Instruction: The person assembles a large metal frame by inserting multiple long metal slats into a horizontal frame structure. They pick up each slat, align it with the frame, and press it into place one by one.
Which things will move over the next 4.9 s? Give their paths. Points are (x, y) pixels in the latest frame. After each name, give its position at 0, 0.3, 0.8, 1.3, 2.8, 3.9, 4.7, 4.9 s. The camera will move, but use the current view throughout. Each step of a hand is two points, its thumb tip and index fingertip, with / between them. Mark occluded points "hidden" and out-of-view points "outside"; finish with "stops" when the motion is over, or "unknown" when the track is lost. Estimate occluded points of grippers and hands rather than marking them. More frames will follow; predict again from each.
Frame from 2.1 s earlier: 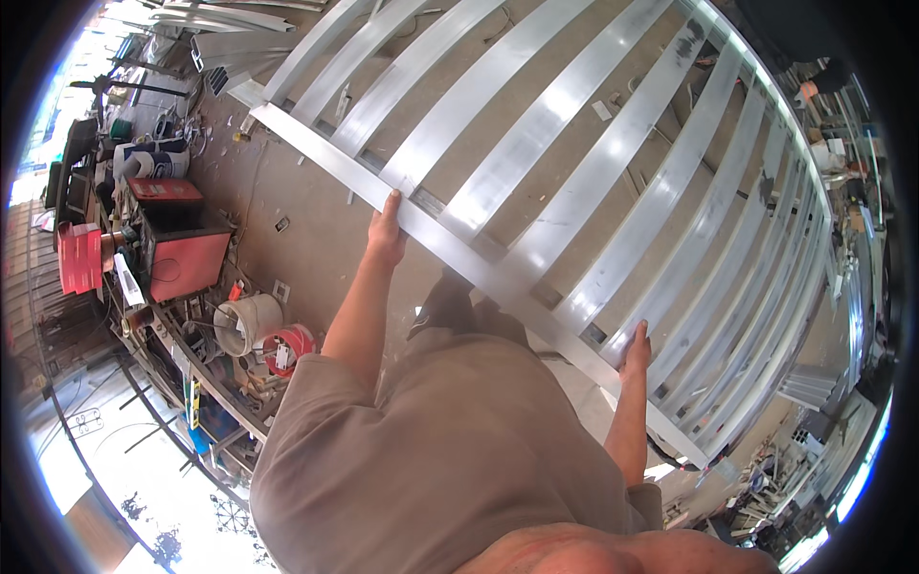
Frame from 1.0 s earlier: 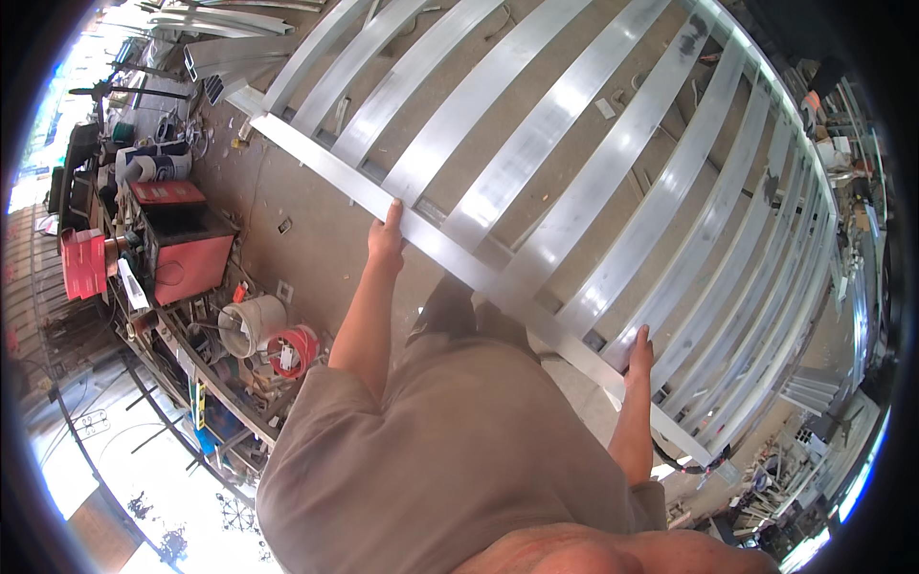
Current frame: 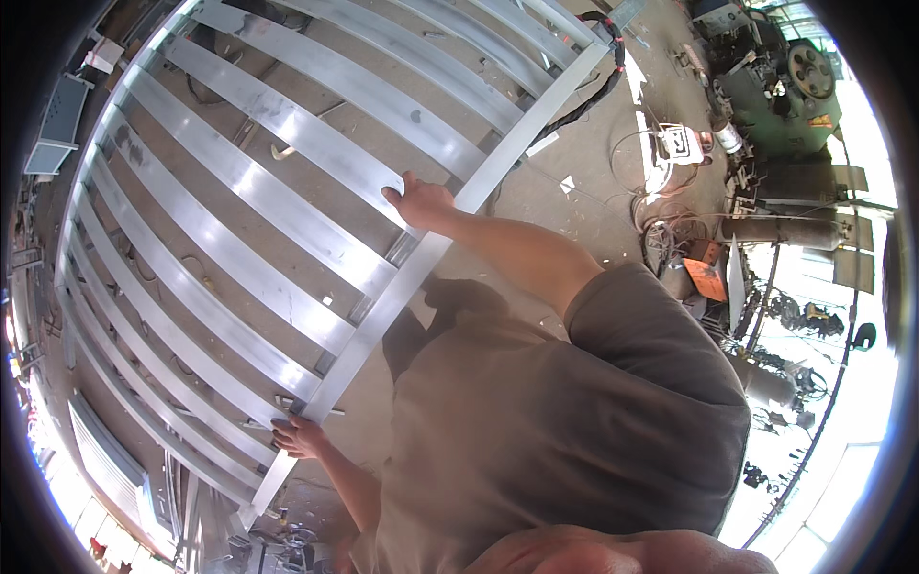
large slatted metal frame: (251, 194) (260, 196) (232, 269) (179, 354) (175, 364) (174, 362) (200, 370) (196, 360)
left hand: (290, 416)/(270, 423) (287, 412)/(266, 424) (331, 418)/(288, 415) (301, 444)/(281, 432) (304, 444)/(293, 432) (303, 444)/(298, 436) (303, 443)/(297, 435) (312, 443)/(307, 432)
right hand: (386, 190)/(409, 187) (385, 196)/(406, 184) (349, 273)/(336, 256) (268, 458)/(262, 449) (270, 448)/(273, 443) (267, 445)/(269, 437) (271, 451)/(273, 445) (271, 454)/(273, 451)

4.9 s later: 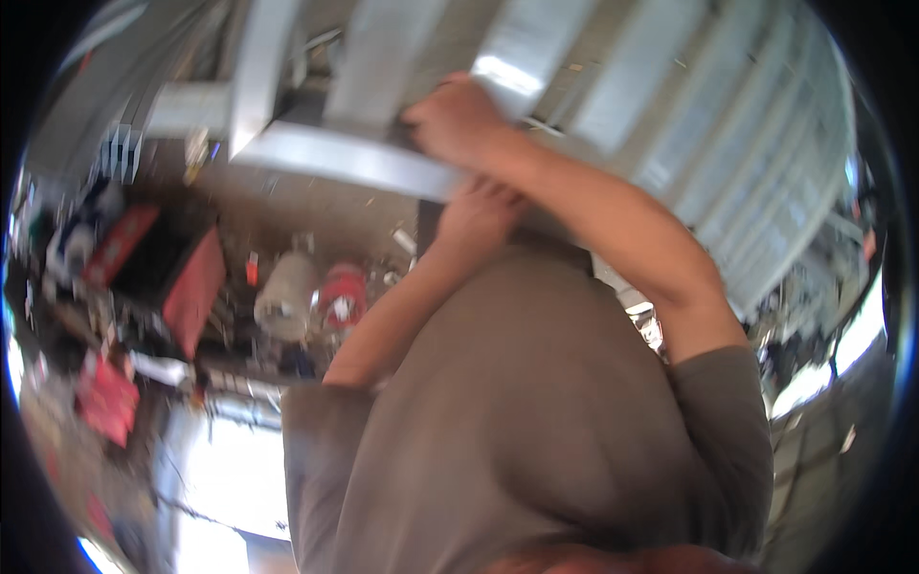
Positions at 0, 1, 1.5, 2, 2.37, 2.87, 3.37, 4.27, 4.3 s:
large slatted metal frame: (704, 93) (692, 151) (701, 140) (701, 146) (739, 113) (768, 151) (767, 154) (682, 5) (682, 5)
left hand: (506, 216)/(517, 201) (622, 219)/(620, 214) (616, 215)/(605, 221) (625, 224)/(620, 220) (633, 228)/(637, 212) (633, 222)/(622, 211) (631, 219)/(613, 215) (622, 206)/(605, 178) (622, 205)/(605, 176)
right hand: (421, 130)/(418, 126) (660, 243)/(663, 238) (657, 244)/(659, 237) (657, 248)/(658, 235) (676, 247)/(692, 234) (680, 248)/(694, 233) (682, 257)/(694, 236) (693, 265)/(702, 260) (694, 265)/(704, 260)

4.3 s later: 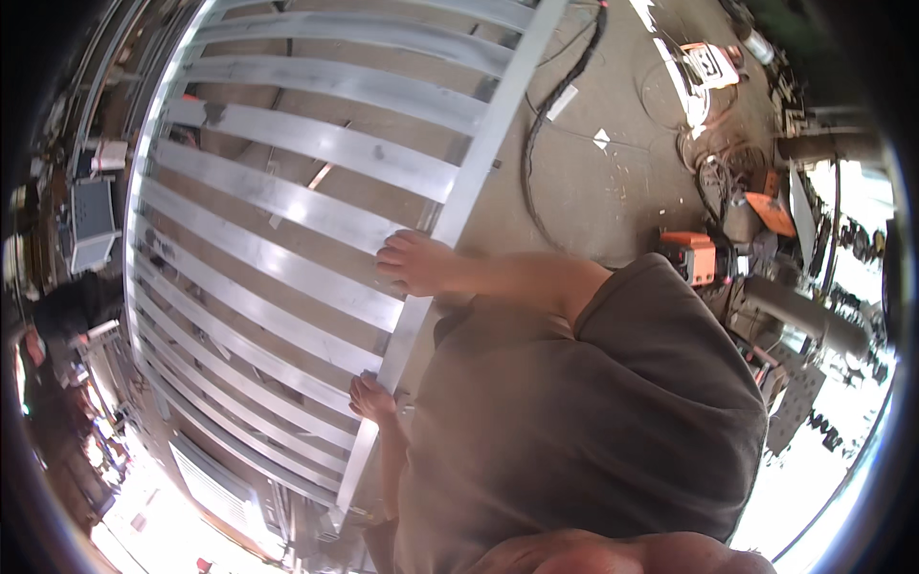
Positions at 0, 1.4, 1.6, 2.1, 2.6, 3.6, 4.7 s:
bundle of metal slats: (306, 525) (306, 525) (306, 525) (306, 525) (306, 525) (303, 513) (298, 564)
left hand: (364, 376)/(357, 377) (530, 393)/(526, 389) (529, 401)/(527, 396) (478, 457)/(482, 449) (362, 550)/(369, 536) (310, 512)/(311, 503) (317, 566)/(309, 553)
right hand: (393, 286)/(385, 270) (446, 266)/(416, 242) (441, 262)/(414, 241) (374, 449)/(373, 436) (305, 528)/(313, 504) (298, 514)/(309, 505) (318, 568)/(296, 543)

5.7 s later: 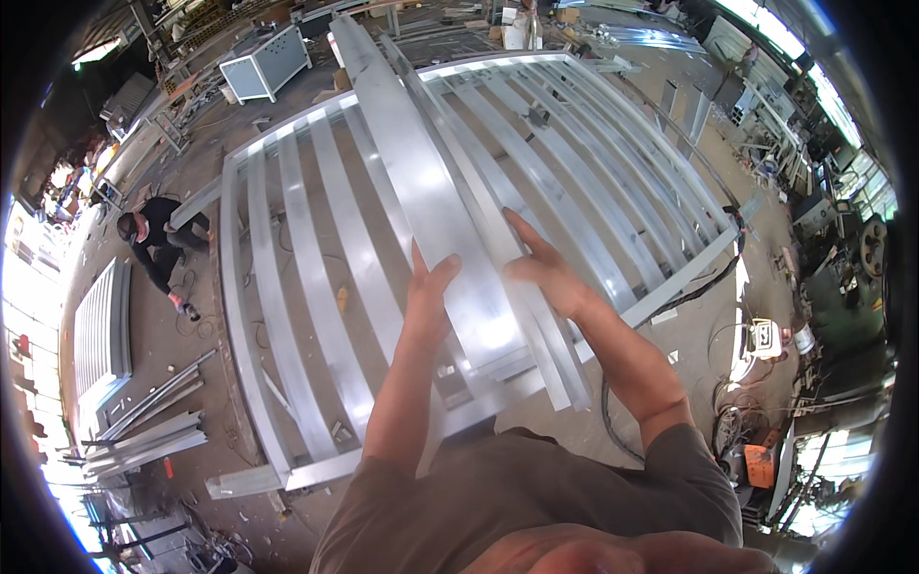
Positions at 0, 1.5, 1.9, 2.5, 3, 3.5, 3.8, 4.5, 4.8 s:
bundle of metal slats: (438, 187) (516, 185) (518, 189) (530, 186) stops
single long metal slat: hidden hidden hidden (505, 176) (369, 220) (293, 282) (289, 292) (290, 297) (295, 300)
left hand: (455, 261)/(430, 227) (551, 237)/(524, 224) (538, 246)/(510, 239) (520, 239)/(504, 242) (425, 321)/(414, 324) (340, 396)/(343, 393) (326, 395)/(331, 396) (322, 388)/(326, 392) (322, 386)/(323, 382)
right hand: (511, 269)/(508, 217) (572, 263)/(566, 230) (565, 266)/(565, 226) (559, 246)/(552, 235) (436, 312)/(444, 311) (346, 388)/(366, 385) (332, 391)/(357, 386) (324, 383)/(355, 375) (328, 380)/(357, 372)

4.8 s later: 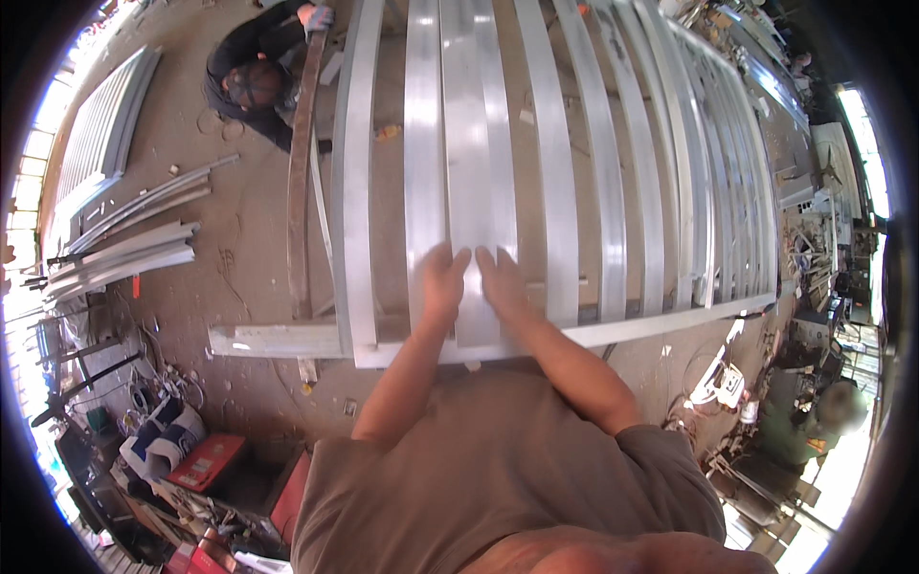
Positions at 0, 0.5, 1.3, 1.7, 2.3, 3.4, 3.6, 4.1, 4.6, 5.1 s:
single long metal slat: (468, 136) (471, 241) (469, 244) (467, 245) (467, 250) (462, 257) (461, 259) (456, 256) (454, 245) (454, 241)
left hand: (465, 250)/(452, 242) (467, 256)/(446, 251) (463, 291)/(447, 257) (462, 291)/(444, 256) (461, 291)/(442, 257) (457, 293)/(439, 258) (456, 292)/(438, 258) (450, 295)/(430, 262) (443, 294)/(423, 264) (439, 292)/(423, 262)
right hand: (480, 247)/(498, 246) (480, 296)/(490, 309) (477, 291)/(499, 288) (475, 291)/(496, 286) (474, 293)/(495, 287) (470, 293)/(490, 287) (470, 293)/(488, 288) (472, 296)/(484, 288) stops

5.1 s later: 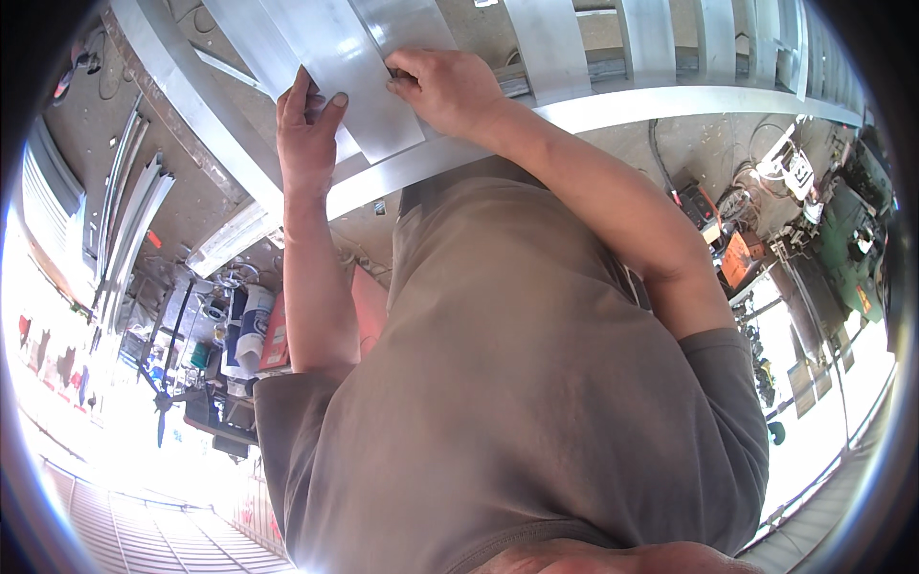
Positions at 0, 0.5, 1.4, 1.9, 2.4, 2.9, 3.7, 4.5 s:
left hand: (343, 98)/(308, 71) (340, 99)/(306, 71) (375, 113)/(319, 93) (375, 113)/(318, 95) (369, 113)/(310, 98) (368, 113)/(311, 99) (375, 112)/(319, 96) (377, 111)/(319, 93)

